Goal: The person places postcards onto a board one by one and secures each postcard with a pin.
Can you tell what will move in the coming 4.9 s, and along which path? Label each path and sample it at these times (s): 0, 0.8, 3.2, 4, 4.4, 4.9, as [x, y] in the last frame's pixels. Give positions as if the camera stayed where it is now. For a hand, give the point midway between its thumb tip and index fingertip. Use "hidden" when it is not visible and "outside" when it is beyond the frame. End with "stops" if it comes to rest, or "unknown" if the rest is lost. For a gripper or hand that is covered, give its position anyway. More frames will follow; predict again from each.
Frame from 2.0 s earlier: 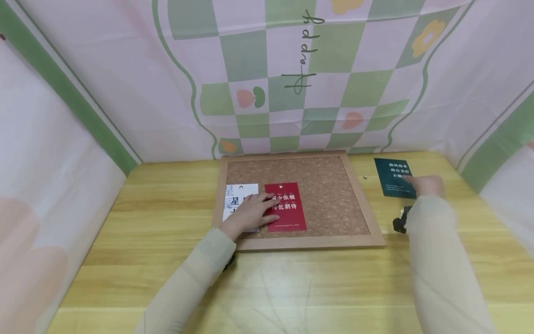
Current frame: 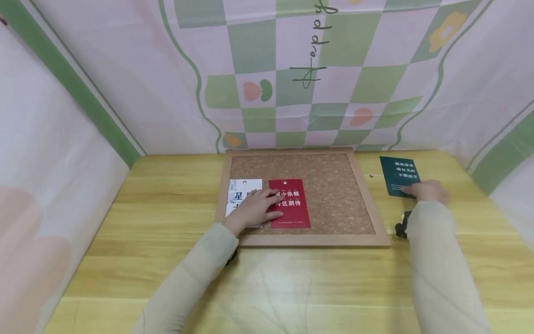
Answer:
dark green postcard: [402, 177] [400, 178] [402, 168] [375, 166] [359, 179] [348, 187]
right hand: [429, 189] [427, 190] [432, 170] [400, 170] [386, 179] [371, 188]

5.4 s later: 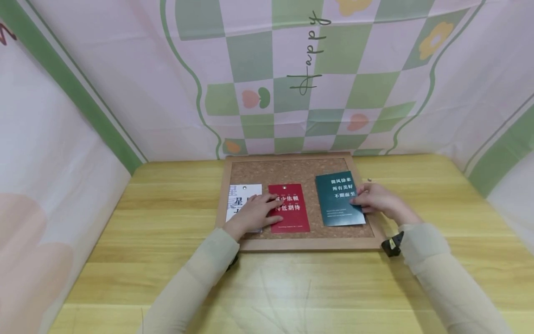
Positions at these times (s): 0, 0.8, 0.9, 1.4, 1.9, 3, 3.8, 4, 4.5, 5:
right hand: [363, 201] [359, 205] [360, 205] [360, 205] [359, 206] [390, 171] [382, 178] [380, 178] [379, 180] [379, 184]

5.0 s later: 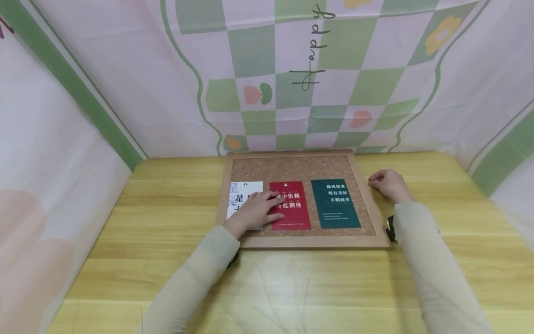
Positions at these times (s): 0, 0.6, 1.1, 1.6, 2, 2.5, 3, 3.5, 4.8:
right hand: [381, 182] [380, 183] [383, 180] [383, 179] [382, 180] [382, 177] [384, 174] stops

